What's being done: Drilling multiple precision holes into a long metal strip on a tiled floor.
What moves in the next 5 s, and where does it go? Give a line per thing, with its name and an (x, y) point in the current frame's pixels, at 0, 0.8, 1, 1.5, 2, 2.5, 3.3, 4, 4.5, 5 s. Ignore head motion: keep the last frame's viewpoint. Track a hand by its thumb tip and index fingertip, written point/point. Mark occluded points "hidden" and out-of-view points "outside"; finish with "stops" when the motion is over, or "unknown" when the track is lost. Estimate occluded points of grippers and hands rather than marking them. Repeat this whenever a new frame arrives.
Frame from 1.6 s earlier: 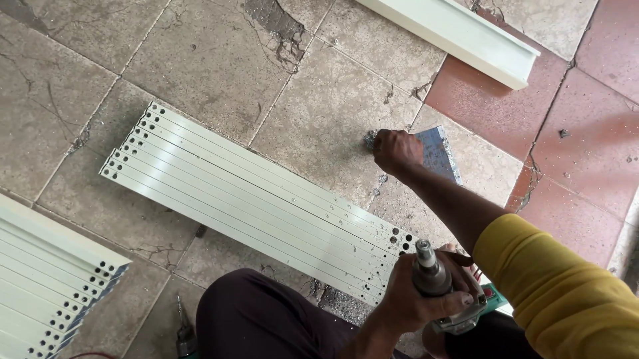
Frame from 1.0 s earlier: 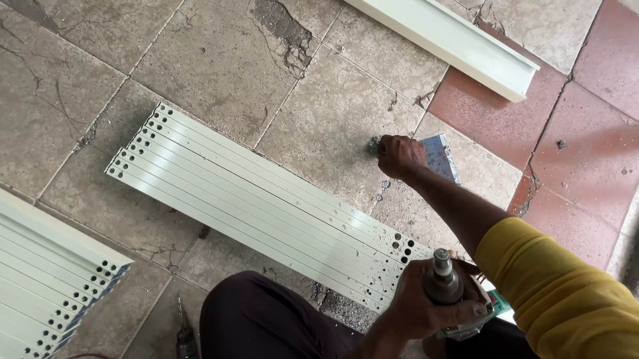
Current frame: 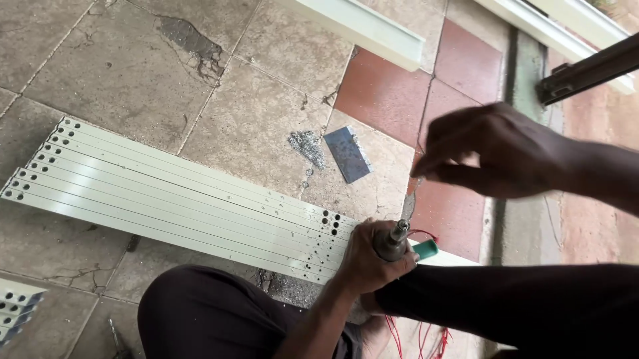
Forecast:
green electric drill with hole-cutter bit: (397, 246) (409, 250) (407, 247) (408, 249) (408, 249) (409, 250) (409, 247) (413, 255) (408, 250) (394, 225)
thin metal nail: (417, 182) hidden hidden hidden hidden (459, 210) (446, 177) (435, 149) (334, 186) (321, 174)
left hand: (418, 260)/(405, 256) (422, 265)/(415, 247) (422, 262)/(413, 241) (420, 263)/(413, 243) (418, 263)/(409, 235) (421, 259)/(416, 236) (420, 259)/(413, 242) (421, 273)/(422, 246) (418, 270)/(419, 234) (365, 198)/(375, 192)
right hand: (426, 170)/(416, 171) (441, 240)/(439, 233) (441, 222)/(442, 228) (442, 228)/(437, 228) (434, 220)/(437, 227) (433, 220)/(440, 228) (439, 187)/(427, 192) (429, 178)/(421, 154) (344, 189)/(335, 189) (450, 250)/(397, 197)

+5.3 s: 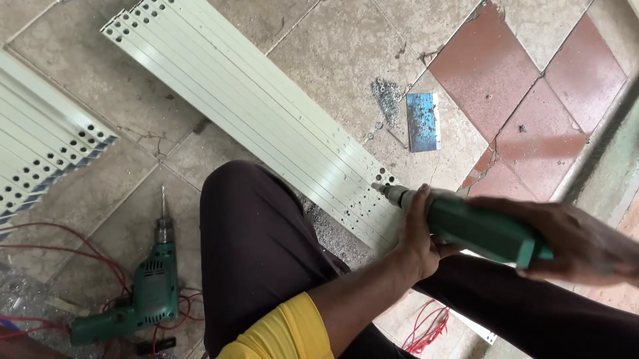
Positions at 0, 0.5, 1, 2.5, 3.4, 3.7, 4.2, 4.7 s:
green electric drill with hole-cutter bit: (464, 223) (459, 213) (452, 206) (457, 215) (451, 194) (457, 200) (475, 205) (465, 212)
left hand: (428, 191)/(438, 202) (420, 184)/(444, 201) (405, 181)/(438, 191) (412, 188)/(441, 198) (401, 178)/(428, 186) (407, 181)/(426, 189) (418, 184)/(437, 197) (413, 192)/(435, 202)
right hand: (517, 284)/(473, 203) (486, 245)/(466, 190) (476, 243)/(457, 187) (491, 247)/(460, 191) (489, 227)/(454, 170) (495, 234)/(457, 177) (515, 239)/(474, 179) (500, 259)/(463, 188)

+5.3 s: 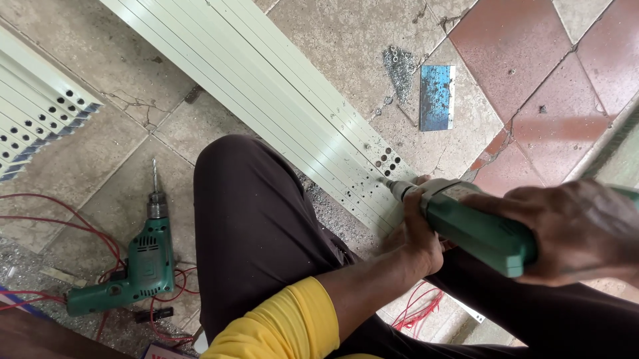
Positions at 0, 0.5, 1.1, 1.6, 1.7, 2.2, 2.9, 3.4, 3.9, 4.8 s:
green electric drill with hole-cutter bit: (465, 221) (477, 210) (452, 209) (455, 205) (461, 202) (465, 210) (458, 206) (488, 205) (473, 226) (484, 222)
thin metal nail: (406, 115) (406, 115) (406, 115) (406, 115) (406, 115) (406, 115) (406, 115) (406, 115) (406, 115) (421, 126)
left hand: (419, 184)/(441, 190) (425, 184)/(437, 187) (405, 183)/(439, 182) (407, 181)/(439, 183) (410, 180)/(438, 186) (413, 179)/(438, 190) (413, 180)/(438, 193) (430, 178)/(448, 185) (483, 227)/(483, 206) (502, 239)/(495, 224)
right hand: (507, 266)/(469, 197) (518, 249)/(486, 185) (486, 258)/(452, 186) (498, 250)/(464, 186) (511, 244)/(470, 183) (515, 254)/(474, 190) (506, 254)/(468, 191) (556, 259)/(512, 183) (505, 254)/(491, 217) (429, 135)/(429, 136)

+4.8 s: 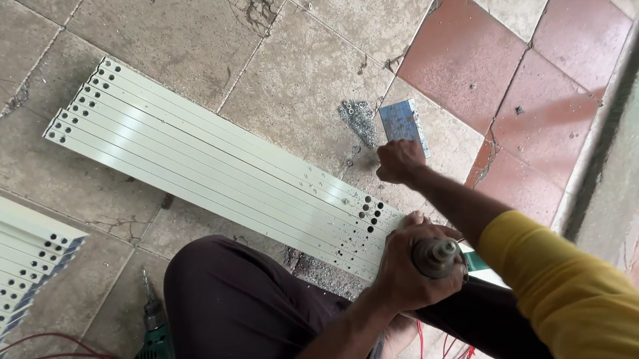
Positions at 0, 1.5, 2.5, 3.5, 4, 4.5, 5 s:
green electric drill with hole-cutter bit: (439, 259) (453, 270) (453, 270) (453, 270) (453, 268) (454, 268) (438, 266)
thin metal nail: (374, 165) (509, 262) (515, 242) (484, 229) (470, 215) (487, 184) (371, 156)
left hand: (460, 273)/(449, 259) (469, 284)/(460, 269) (466, 282)/(465, 267) (467, 278)/(455, 270) (467, 277)/(455, 269) (466, 277)/(458, 264) (455, 257)/(445, 246)
right hand: (392, 163)/(394, 164) (528, 285)/(517, 267) (520, 264)/(518, 273) (505, 258)/(499, 250) (508, 247)/(505, 253) (500, 220)/(478, 204) (496, 257)/(463, 207)

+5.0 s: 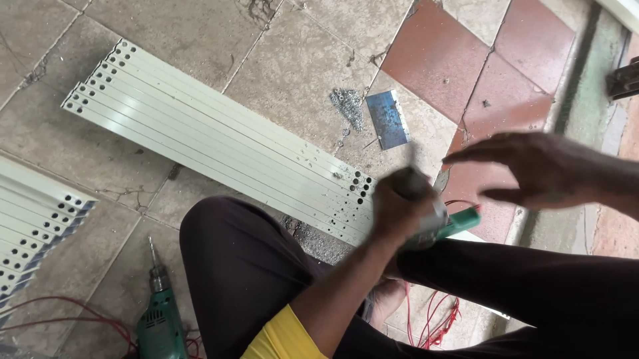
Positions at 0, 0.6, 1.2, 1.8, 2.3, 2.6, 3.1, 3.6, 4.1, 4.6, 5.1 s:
green electric drill with hole-cutter bit: (424, 211) (434, 201) (425, 192) (421, 191) (402, 173) (412, 169) (402, 195) (402, 162) (396, 185) (409, 173) (441, 176)
left hand: (439, 200)/(430, 194) (388, 182)/(415, 187) (377, 178)/(403, 182) (371, 180)/(396, 179) (357, 170)/(389, 162) (365, 168)/(397, 168) (358, 184)/(389, 173) (356, 167)/(390, 159) (353, 177)/(386, 163) (363, 172)/(388, 169) (384, 163)/(408, 162)
right hand: (474, 193)/(444, 153) (478, 234)/(433, 185) (462, 225)/(421, 176) (455, 223)/(415, 179) (437, 195)/(399, 154) (452, 194)/(412, 148) (429, 224)/(388, 176) (443, 181)/(398, 140) (430, 209)/(389, 162) (448, 194)/(404, 157) (490, 208)/(443, 144)

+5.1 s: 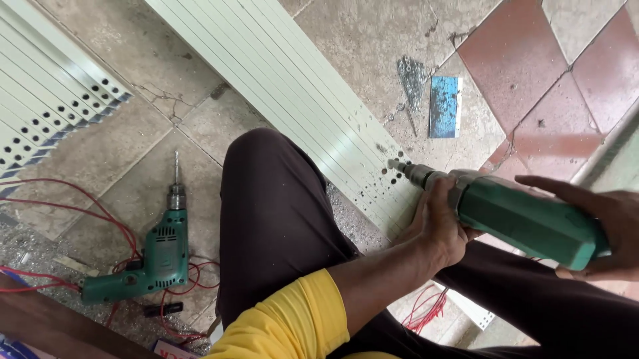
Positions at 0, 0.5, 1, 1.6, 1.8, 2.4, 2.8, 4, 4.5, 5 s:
green electric drill with hole-cutter bit: (504, 213) (488, 224) (484, 234) (494, 236) (493, 236) (496, 242) (497, 239) (498, 241) (466, 229) (481, 245)
left hand: (449, 179)/(469, 186) (508, 221)/(508, 201) (506, 230)/(493, 227) (513, 242)/(500, 235) (512, 242)/(498, 237) (514, 255)/(498, 247) (516, 253)/(500, 244) (515, 253)/(499, 245) (483, 199)/(476, 197) (433, 202)/(461, 215)
right hand: (548, 265)/(519, 183) (542, 260)/(525, 197) (566, 230)/(558, 184) (584, 216)/(577, 193) (582, 218)/(574, 196) (590, 225)/(578, 230) (576, 227)/(577, 214) (579, 198)/(576, 203) (555, 234)/(552, 183) (522, 297)/(485, 219)

